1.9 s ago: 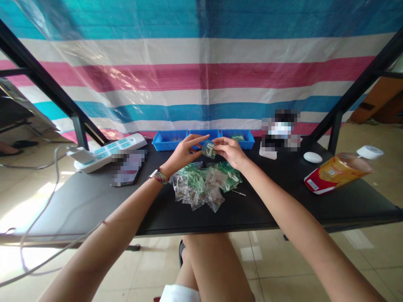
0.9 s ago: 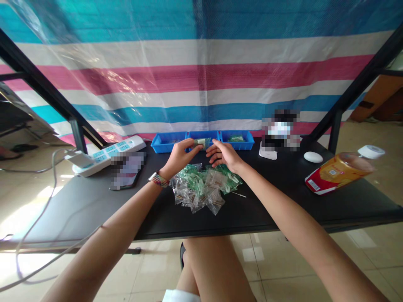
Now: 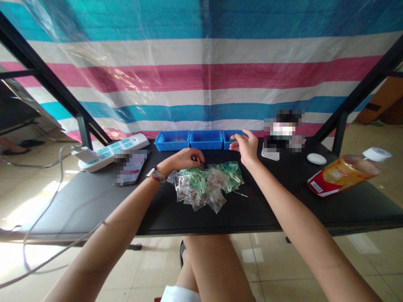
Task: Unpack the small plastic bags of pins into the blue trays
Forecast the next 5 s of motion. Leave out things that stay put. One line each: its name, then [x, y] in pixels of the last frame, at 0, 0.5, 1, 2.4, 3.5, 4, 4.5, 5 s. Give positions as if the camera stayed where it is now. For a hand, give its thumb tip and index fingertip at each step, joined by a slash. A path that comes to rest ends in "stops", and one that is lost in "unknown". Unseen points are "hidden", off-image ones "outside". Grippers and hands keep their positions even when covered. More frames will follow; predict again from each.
small bag of green pins: [226, 136] [237, 139] stops
small clear bag of metal pins: hidden [200, 153] [200, 147] [175, 132] hidden [175, 141] stops
left hand: [200, 165]/[203, 165] [202, 148]/[199, 147] [199, 146]/[199, 143] [173, 129]/[174, 130] [184, 139]/[184, 134] [206, 152]/[208, 151] [203, 145]/[202, 152] [204, 145]/[202, 151]
right hand: [233, 133]/[238, 128] [212, 154]/[206, 146] [205, 153]/[200, 151] [201, 168]/[195, 166] [213, 160]/[206, 159] [215, 147]/[212, 146] [212, 147]/[214, 147] [209, 147]/[213, 148]

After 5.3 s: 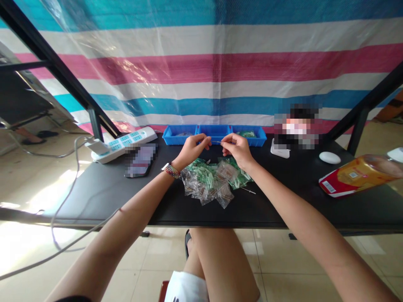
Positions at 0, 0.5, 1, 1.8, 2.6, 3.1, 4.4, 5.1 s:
thin metal pin: hidden hidden [216, 147] [215, 148] [217, 143] [216, 141] [225, 137] hidden
thin metal pin: hidden hidden hidden hidden hidden hidden [208, 158] [214, 145]
left hand: [211, 139]/[209, 148] [210, 160]/[212, 161] [212, 156]/[214, 153] [216, 149]/[212, 146] [214, 144]/[212, 147] [212, 141]/[210, 142] [209, 163]/[211, 163] [213, 144]/[213, 141]
right hand: [219, 142]/[223, 142] [221, 145]/[217, 145] [221, 146]/[216, 147] [216, 150]/[216, 146] [218, 142]/[222, 141] [219, 139]/[221, 143] [227, 139]/[224, 139] [216, 148]/[216, 146]

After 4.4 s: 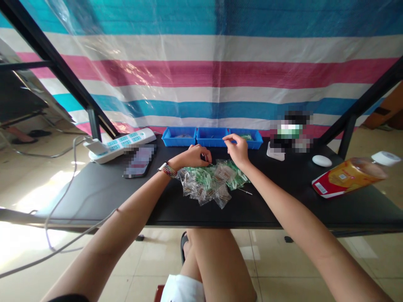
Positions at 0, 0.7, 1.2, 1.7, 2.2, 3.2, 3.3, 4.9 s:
thin metal pin: [207, 159] [212, 146] [213, 145] [214, 144] [213, 144] hidden hidden hidden
small bag of green pins: hidden hidden hidden hidden hidden [218, 152] [216, 150] [242, 132]
left hand: [207, 164]/[210, 165] [212, 145]/[212, 143] [214, 142]/[211, 145] [212, 143]/[209, 149] [210, 138]/[208, 152] [214, 148]/[210, 149] [213, 144]/[208, 145] unknown
right hand: [225, 141]/[222, 141] [214, 149]/[214, 148] [214, 146]/[215, 147] [217, 140]/[219, 146] [216, 143]/[219, 144] [219, 141]/[218, 145] [215, 144]/[215, 143] [242, 131]/[244, 135]

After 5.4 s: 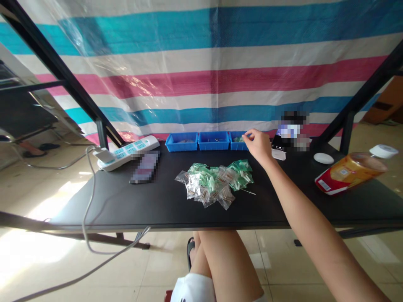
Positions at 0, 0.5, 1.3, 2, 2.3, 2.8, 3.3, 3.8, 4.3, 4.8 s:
small bag of green pins: [241, 166] [242, 166] [219, 138] [217, 151] [214, 149] [216, 139] [242, 138] stops
small bag of green pins: hidden hidden hidden hidden hidden hidden [234, 169] [234, 170] [232, 159] [216, 153]
right hand: [243, 137]/[244, 137] [247, 170]/[240, 166] [216, 139]/[218, 137] [215, 144]/[219, 150] [216, 142]/[216, 151] [218, 142]/[220, 145] [248, 136]/[252, 130] [232, 167]/[230, 164] [231, 153]/[232, 151] [219, 148]/[221, 145]

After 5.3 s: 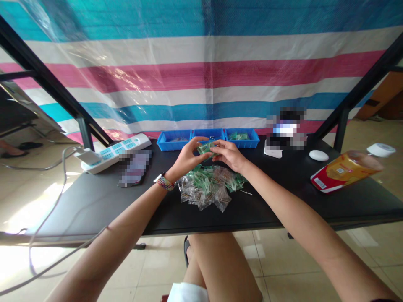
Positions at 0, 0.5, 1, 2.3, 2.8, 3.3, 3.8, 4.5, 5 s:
small bag of green pins: [207, 148] [209, 144] [210, 137] [240, 136] stops
small clear bag of metal pins: hidden hidden [221, 172] [224, 172] [213, 152] [209, 149] [211, 148] [208, 150] [176, 135]
left hand: [211, 153]/[208, 142] [208, 149]/[204, 151] [203, 144]/[201, 147] [216, 171]/[217, 173] [214, 154]/[213, 152] [208, 149]/[207, 144] [209, 151]/[210, 147] [204, 151]/[209, 147] [178, 132]/[177, 134]
right hand: [209, 149]/[212, 146] [212, 140]/[211, 146] [210, 144]/[216, 149] [223, 175]/[227, 170] [208, 152]/[212, 153] [209, 147]/[207, 145] [211, 149]/[210, 141] [209, 147]/[211, 151] [210, 151]/[209, 155]

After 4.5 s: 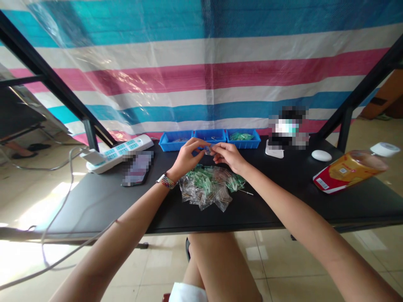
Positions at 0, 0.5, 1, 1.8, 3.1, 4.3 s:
small clear bag of metal pins: [209, 150] [178, 135] hidden hidden [179, 140] [179, 140]
small bag of green pins: hidden hidden [192, 169] [195, 168] [209, 146] [209, 142]
left hand: [205, 151]/[211, 147] [180, 132]/[179, 134] [183, 137]/[183, 134] [191, 145]/[194, 142] [204, 146]/[204, 136] [207, 147]/[205, 150]
right hand: [210, 147]/[212, 150] [211, 150]/[210, 154] [198, 178]/[194, 172] [202, 166]/[197, 166] [208, 148]/[210, 144] [212, 142]/[213, 145]

